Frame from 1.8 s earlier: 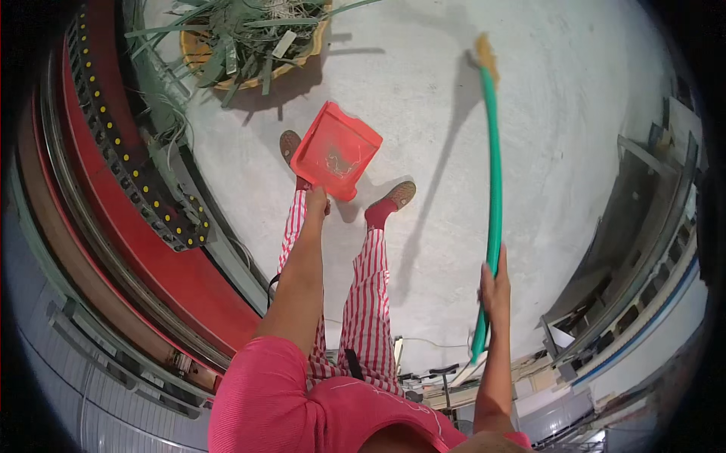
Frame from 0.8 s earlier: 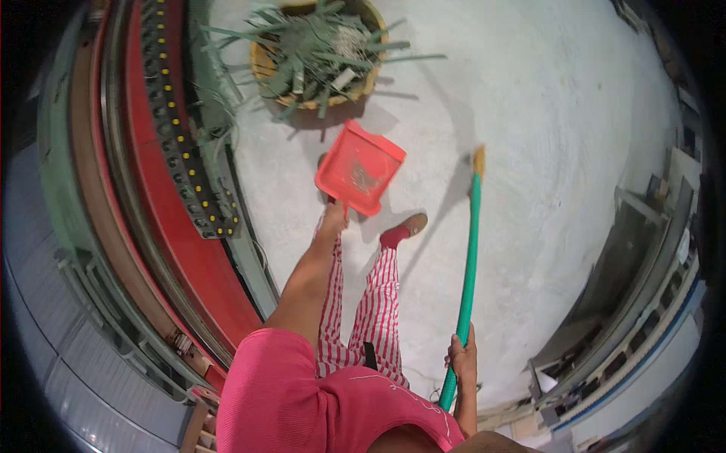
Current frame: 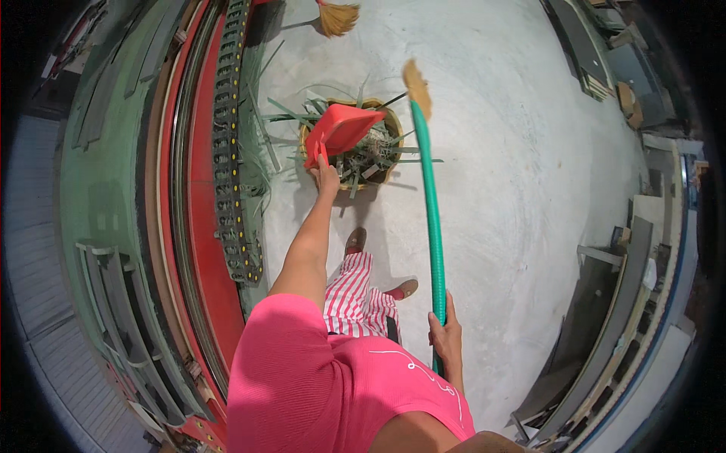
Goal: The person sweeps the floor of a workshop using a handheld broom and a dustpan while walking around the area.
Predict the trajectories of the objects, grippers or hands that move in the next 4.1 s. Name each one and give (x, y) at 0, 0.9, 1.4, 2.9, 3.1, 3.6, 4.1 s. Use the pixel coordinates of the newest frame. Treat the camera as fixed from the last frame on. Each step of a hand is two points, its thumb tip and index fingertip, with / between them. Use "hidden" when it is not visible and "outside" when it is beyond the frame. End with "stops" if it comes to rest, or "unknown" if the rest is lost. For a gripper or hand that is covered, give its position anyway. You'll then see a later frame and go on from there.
red plastic dustpan: (340, 129) (297, 97) (366, 101) (500, 287) (499, 282) (499, 294) (491, 317)
green-handled broom: (432, 210) (415, 217) (459, 278) (380, 379) (381, 379) (369, 374) (338, 375)
left hand: (330, 166)/(317, 155) (289, 137)/(281, 126) (351, 126)/(348, 114) (500, 277)/(493, 285) (499, 276)/(490, 283) (502, 279)/(491, 284) (487, 329)/(476, 330)
right hand: (434, 318)/(449, 296) (417, 312)/(433, 285) (420, 340)/(442, 318) (366, 375)/(360, 371) (368, 375)/(361, 371) (360, 364)/(353, 359) (337, 364)/(331, 358)

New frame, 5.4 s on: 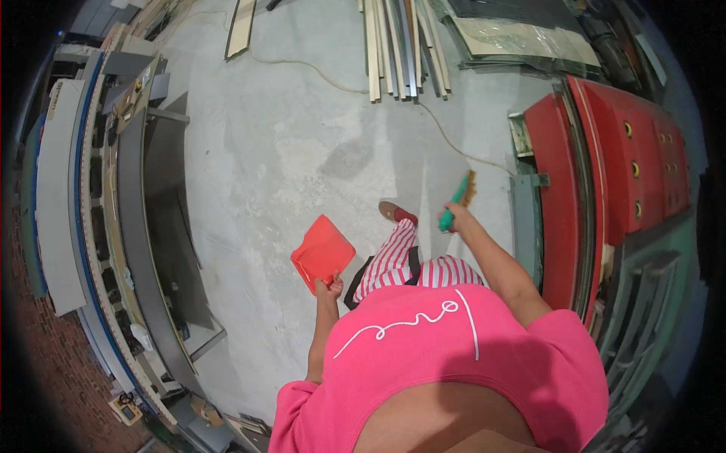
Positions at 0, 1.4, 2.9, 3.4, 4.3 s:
red plastic dustpan: (322, 253) (311, 198) (272, 165) (264, 155) (251, 90)
green-handled broom: (457, 200) (340, 94) (320, 14) (298, 21) (267, 12)
left hand: (323, 276)/(333, 271) (323, 222)/(332, 213) (277, 177)/(288, 170) (271, 166)/(278, 160) (264, 87)/(267, 88)
right hand: (446, 202)/(446, 207) (363, 102)/(362, 103) (331, 17)/(334, 17) (314, 21)/(317, 22) (282, 2)/(283, 7)

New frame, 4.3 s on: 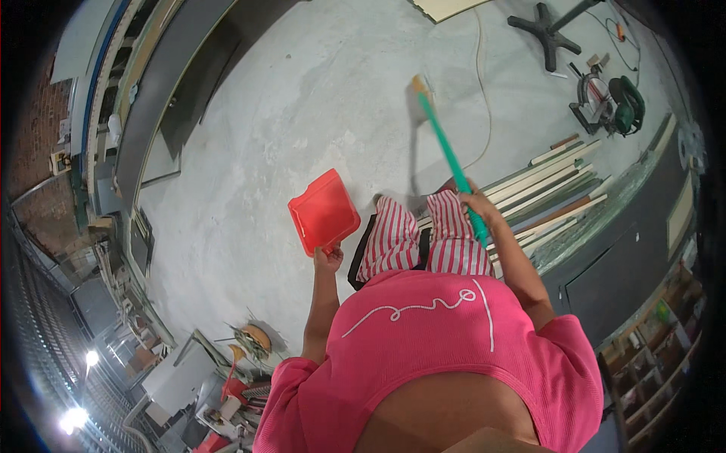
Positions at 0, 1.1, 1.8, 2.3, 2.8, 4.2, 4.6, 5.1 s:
red plastic dustpan: (324, 213) (322, 191) (329, 160) (349, 155) (369, 155) (327, 62) (330, 30) (319, 33)
green-handled broom: (450, 157) (446, 105) (440, 72) (417, 57) (415, 21) outside outside outside
left hand: (326, 246)/(331, 240) (322, 221)/(328, 216) (326, 194)/(336, 188) (357, 183)/(365, 176) (377, 177)/(385, 168) (333, 74)/(343, 74) (337, 42)/(344, 41) (341, 41)/(347, 38)
right hand: (462, 198)/(465, 180) (446, 127)/(450, 124) (455, 100)/(454, 91) (429, 73)/(430, 69) (443, 37)/(439, 32) outside outside outside

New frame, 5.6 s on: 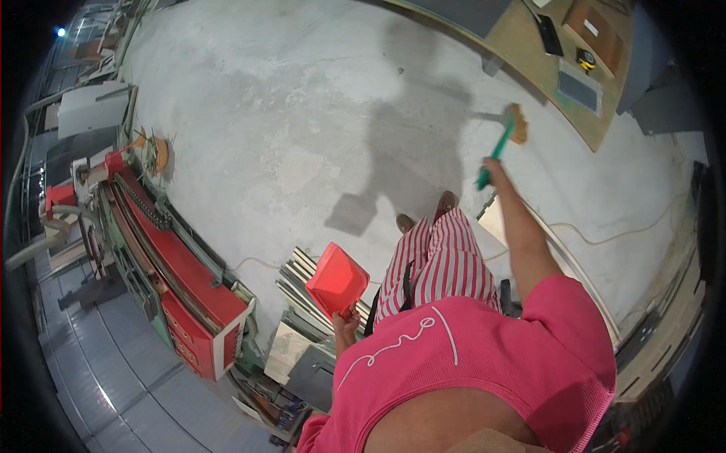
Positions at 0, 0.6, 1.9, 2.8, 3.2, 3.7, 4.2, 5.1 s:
red plastic dustpan: (337, 280) (330, 247) (287, 179) (281, 191) (292, 199) (287, 153) (290, 179) (293, 220)
green-handled broom: (500, 147) (392, 128) (423, 120) (417, 60) (429, 59) (437, 78) (364, 96) (308, 112)
left hand: (339, 308)/(350, 301) (335, 277)/(344, 270) (285, 207)/(294, 201) (280, 224)/(291, 218) (287, 228)/(299, 223) (283, 190)/(292, 184) (287, 206)/(297, 200) (299, 242)/(309, 235)
right hand: (483, 158)/(484, 161) (407, 158)/(411, 149) (423, 133)/(424, 139) (412, 73)/(419, 71) (421, 65)/(422, 70) (430, 96)/(436, 96) (378, 110)/(381, 105) (318, 121)/(324, 121)

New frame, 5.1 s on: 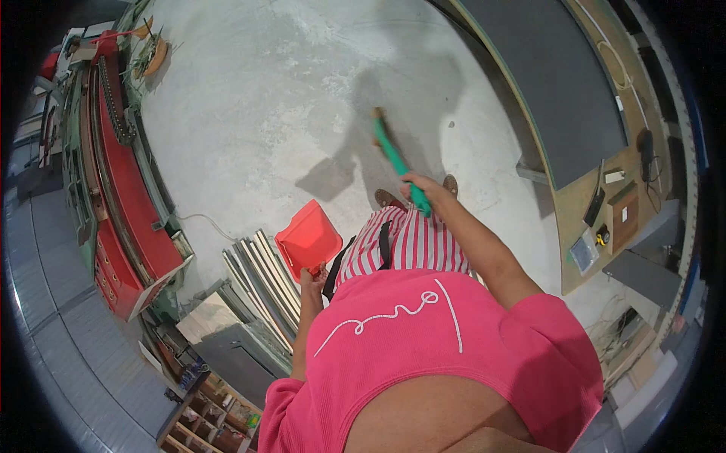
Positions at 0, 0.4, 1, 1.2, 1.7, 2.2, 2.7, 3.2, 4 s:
red plastic dustpan: (309, 239) (301, 226) (324, 245) (328, 232) (378, 215) (471, 222) (474, 210) (422, 175) (412, 168)
green-handled broom: (397, 162) (399, 146) (353, 105) (322, 83) (403, 44) (308, 121) (385, 179) (293, 65) (277, 33)
left hand: (308, 266)/(319, 261) (308, 258)/(317, 252) (335, 263)/(343, 257) (347, 251)/(353, 242) (410, 223)/(407, 211) (494, 214)/(487, 207) (498, 198)/(489, 191) (450, 167)/(442, 159) (438, 157)/(429, 151)
right hand: (402, 179)/(408, 184) (418, 164)/(420, 164) (360, 111)/(368, 111) (346, 77)/(353, 78) (386, 43)/(390, 41) (321, 114)/(324, 109) (388, 152)/(386, 153) (305, 44)/(305, 46) (288, 12)/(289, 16)

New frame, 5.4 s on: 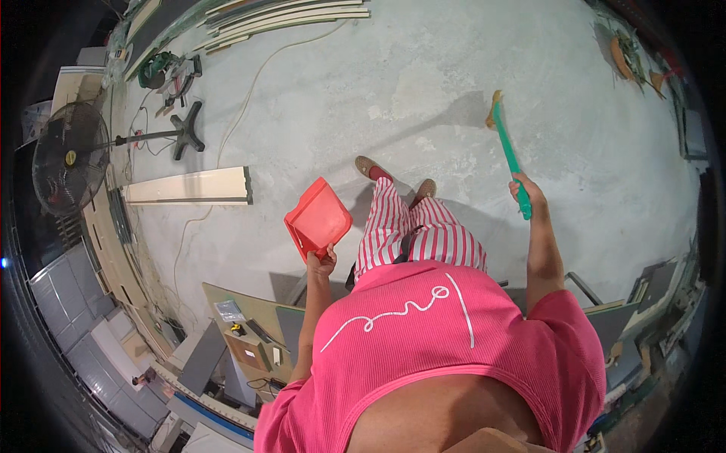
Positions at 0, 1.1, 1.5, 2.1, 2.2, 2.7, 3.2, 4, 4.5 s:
red plastic dustpan: (318, 219) (273, 207) (264, 184) (276, 218) (275, 210) (243, 117) (237, 99) (225, 67) (241, 47)
green-handled broom: (510, 154) (399, 101) (449, 100) (259, 129) (262, 116) (390, 35) (302, 27) (365, 3) (420, 9)
left hand: (316, 248)/(326, 242) (273, 229)/(283, 221) (269, 215)/(279, 206) (280, 238)/(289, 229) (277, 232)/(287, 223) (244, 144)/(252, 137) (235, 122)/(244, 116) (216, 89)/(225, 83) (224, 68)/(235, 66)
right hand: (515, 173)/(516, 176) (421, 116)/(425, 125) (455, 117)/(459, 121) (277, 131)/(281, 131) (277, 123)/(282, 125) (406, 45)/(411, 51) (324, 35)/(325, 38) (380, 11)/(380, 16) (418, 27)/(423, 30)

